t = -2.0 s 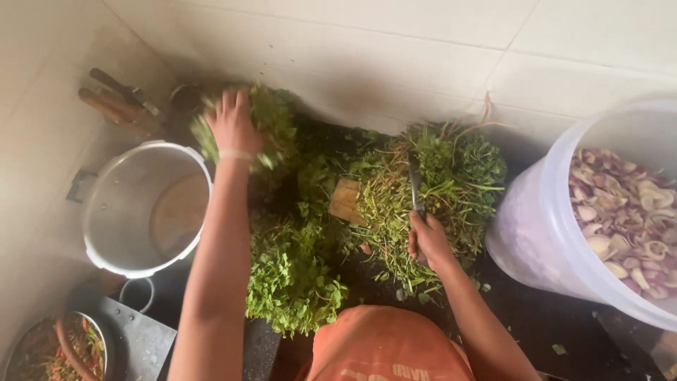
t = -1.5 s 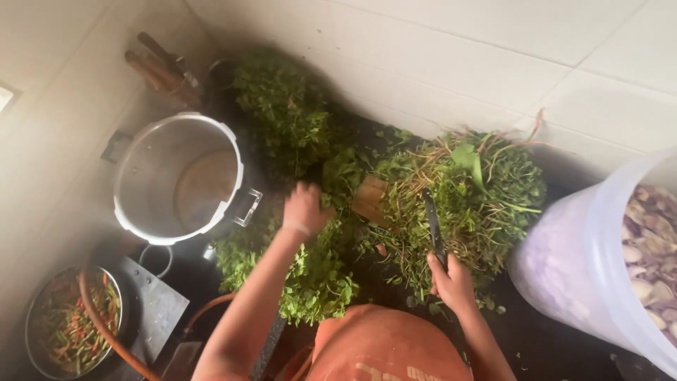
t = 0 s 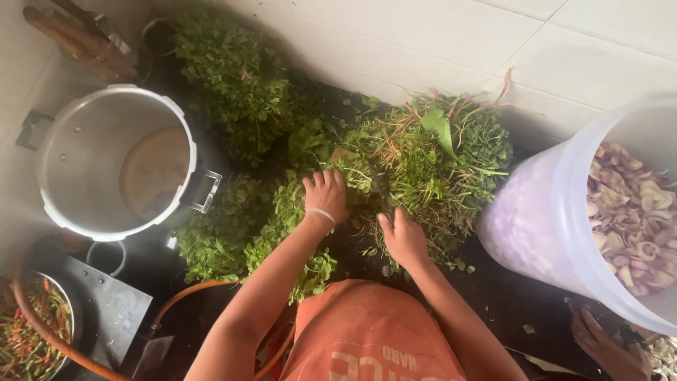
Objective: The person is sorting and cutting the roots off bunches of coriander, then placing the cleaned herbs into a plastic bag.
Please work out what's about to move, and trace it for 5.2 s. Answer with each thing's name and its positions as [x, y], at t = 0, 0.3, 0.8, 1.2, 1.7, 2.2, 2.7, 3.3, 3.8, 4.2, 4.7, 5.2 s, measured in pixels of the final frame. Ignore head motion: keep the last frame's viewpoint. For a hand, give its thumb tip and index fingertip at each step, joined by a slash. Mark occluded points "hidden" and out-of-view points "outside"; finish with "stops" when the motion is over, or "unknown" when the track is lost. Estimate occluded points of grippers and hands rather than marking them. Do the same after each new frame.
kitchen knife with dark blade: [385, 203] [375, 192] hidden hidden hidden hidden [393, 207] [397, 210] [392, 211] [387, 219] [385, 217] [381, 197]
bunch of coriander: [301, 206] [302, 197] [303, 190] [304, 187] [314, 185] [338, 173] [324, 168] [235, 52] [248, 73] [249, 107] stops
bunch of coriander: [296, 265] [296, 265] [296, 265] [296, 265] [296, 265] [296, 265] [296, 265] [296, 265] [296, 265] [296, 265] [299, 227] [303, 206]
left hand: [344, 208]/[333, 172] [346, 202]/[335, 173] [344, 192]/[340, 169] [343, 193]/[342, 169] [343, 198]/[343, 169] [338, 186]/[321, 163] [317, 185]/[302, 150] [254, 96]/[247, 57] [244, 104]/[224, 65] [277, 146]/[249, 117] [301, 236]/[275, 220] [336, 206]/[330, 179]
right hand: [381, 217]/[388, 222] [369, 204]/[379, 207] [368, 210]/[377, 212] [361, 211]/[373, 212] [370, 226]/[380, 225] [380, 235]/[390, 233] [388, 226]/[400, 222] [393, 232]/[399, 242] [391, 235]/[397, 243] [388, 241]/[397, 250] [386, 240]/[395, 250] [378, 214]/[386, 221]

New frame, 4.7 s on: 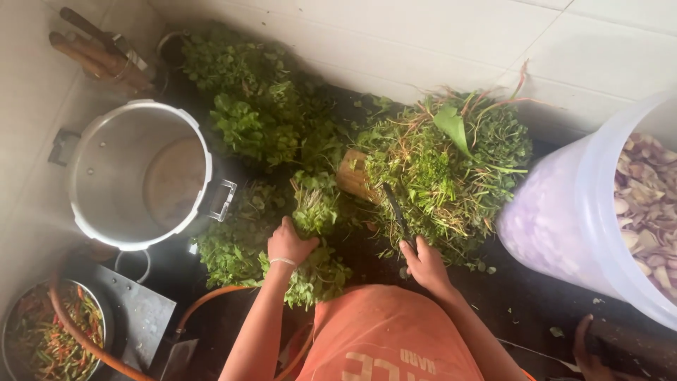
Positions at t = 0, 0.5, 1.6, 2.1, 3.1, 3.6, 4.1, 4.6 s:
kitchen knife with dark blade: [400, 219] [395, 199] hidden hidden [407, 233] hidden hidden hidden
bunch of coriander: [313, 233] [316, 212] [312, 204] [317, 210] [259, 84] [256, 102] stops
left hand: [315, 241]/[290, 226] [350, 210]/[343, 183] [354, 197]/[349, 180] [352, 202]/[354, 166] [285, 105]/[290, 58] [292, 128]/[300, 93] [376, 173]/[375, 165] [273, 224]/[246, 212]
right hand: [402, 243]/[411, 252] [393, 217]/[401, 224] [375, 219]/[385, 220] [381, 230]/[393, 229] [410, 254]/[417, 264] [415, 259]/[427, 246] [401, 274]/[410, 268] [395, 277]/[403, 263]

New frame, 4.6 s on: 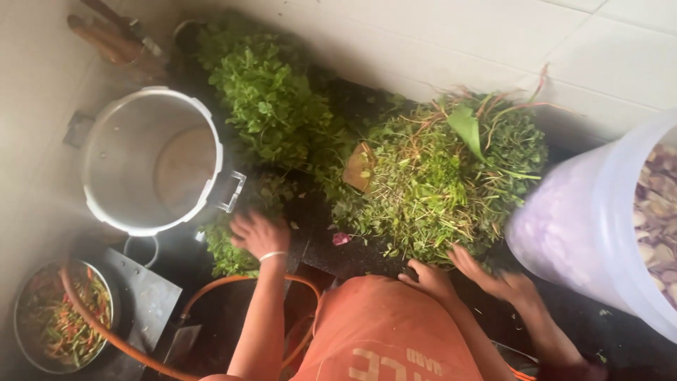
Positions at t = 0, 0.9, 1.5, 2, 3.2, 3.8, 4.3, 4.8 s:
kitchen knife with dark blade: hidden [422, 239] [401, 193] hidden [401, 220] [454, 246] [496, 287] [518, 300]
wooden cutting board: [360, 167] [360, 167] [360, 167] [360, 167] [360, 167] [360, 167] [360, 167] [380, 169]
bunch of coriander: [241, 233] [330, 200] [323, 197] [321, 193] [333, 187] [279, 89] [261, 76] [282, 117]
left hand: [280, 218]/[254, 205] [342, 218]/[324, 174] [346, 188]/[344, 173] [348, 185]/[345, 171] [338, 206]/[326, 172] [307, 107]/[260, 35] [291, 85]/[264, 39] [369, 190]/[390, 138]
right hand: [399, 277]/[408, 264] [416, 261]/[425, 266] [397, 212]/[403, 219] [384, 205]/[392, 201] [400, 241]/[405, 249] [443, 262]/[446, 267] [484, 296]/[497, 301] [512, 313]/[527, 316]

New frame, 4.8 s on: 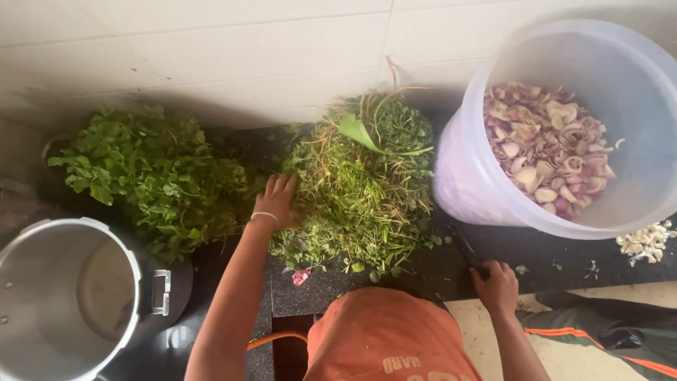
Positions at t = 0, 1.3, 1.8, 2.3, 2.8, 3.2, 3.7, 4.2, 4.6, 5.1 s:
wooden cutting board: [290, 206] [331, 261] [199, 368] outside [198, 348] [178, 348] stops
small leafy sprig: hidden hidden hidden hidden hidden hidden hidden [304, 264] [314, 232] [281, 231]
left hand: [298, 225]/[295, 170] [333, 255]/[320, 209] [241, 372]/[190, 351] outside [262, 365]/outside [269, 320]/[249, 317] [278, 262]/[273, 259] [293, 272]/[286, 268] [303, 283]/[287, 274] [315, 274]/[305, 265]
right hand: [472, 270]/[484, 266] [361, 233]/[360, 222] [376, 213]/[382, 197] [350, 277]/[346, 267] [356, 239]/[350, 235] [294, 268]/[283, 255] [346, 262]/[337, 247] [309, 270]/[304, 246] [327, 237]/[322, 227] [284, 229]/[281, 215]

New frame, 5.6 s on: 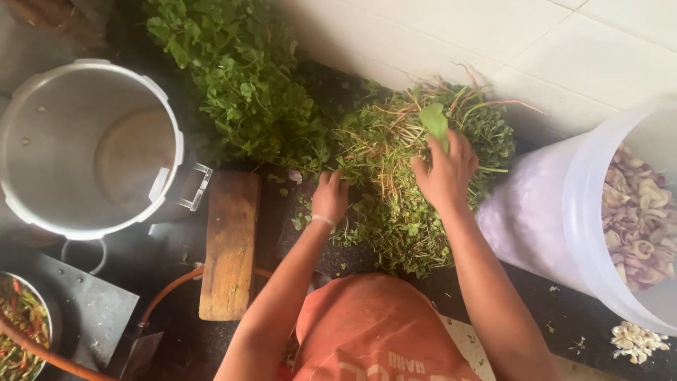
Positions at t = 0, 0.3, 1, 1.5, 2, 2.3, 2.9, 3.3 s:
long-stemmed coriander sprig: hidden hidden [331, 196] [331, 189] [309, 136] [187, 20] hidden hidden
left hand: [346, 184]/[341, 168] [356, 171]/[352, 163] [331, 215]/[324, 215] [352, 221]/[336, 199] [314, 170]/[314, 174] [219, 51]/[228, 63] [338, 285]/[334, 282] [356, 368]/[348, 366]
right hand: [413, 160]/[429, 140] [414, 191]/[430, 178] [376, 185]/[362, 169] [345, 199]/[346, 194] [385, 186]/[398, 168] [409, 172]/[431, 141] [419, 146]/[453, 107] [433, 132]/[465, 94]

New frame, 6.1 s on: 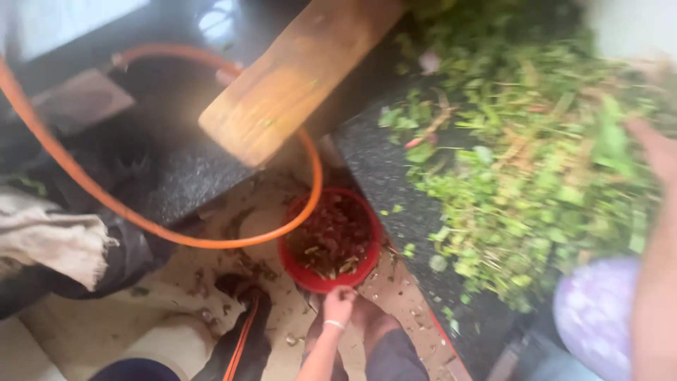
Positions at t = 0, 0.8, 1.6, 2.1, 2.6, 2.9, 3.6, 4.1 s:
pile of cut stems and roots: [534, 169] [520, 169] [446, 220] [407, 253] [358, 267] [358, 267] [358, 267] hidden
red plastic tub: [330, 239] [365, 279] [365, 279] [365, 279] [365, 279] [365, 279] hidden hidden
left hand: [357, 296]/[352, 292] [527, 191]/[484, 113] [406, 267]/[416, 206] [356, 292]/[360, 243] [320, 266]/[327, 255] [441, 193]/[445, 145] [464, 151]/[450, 107] [455, 147]/[445, 102]

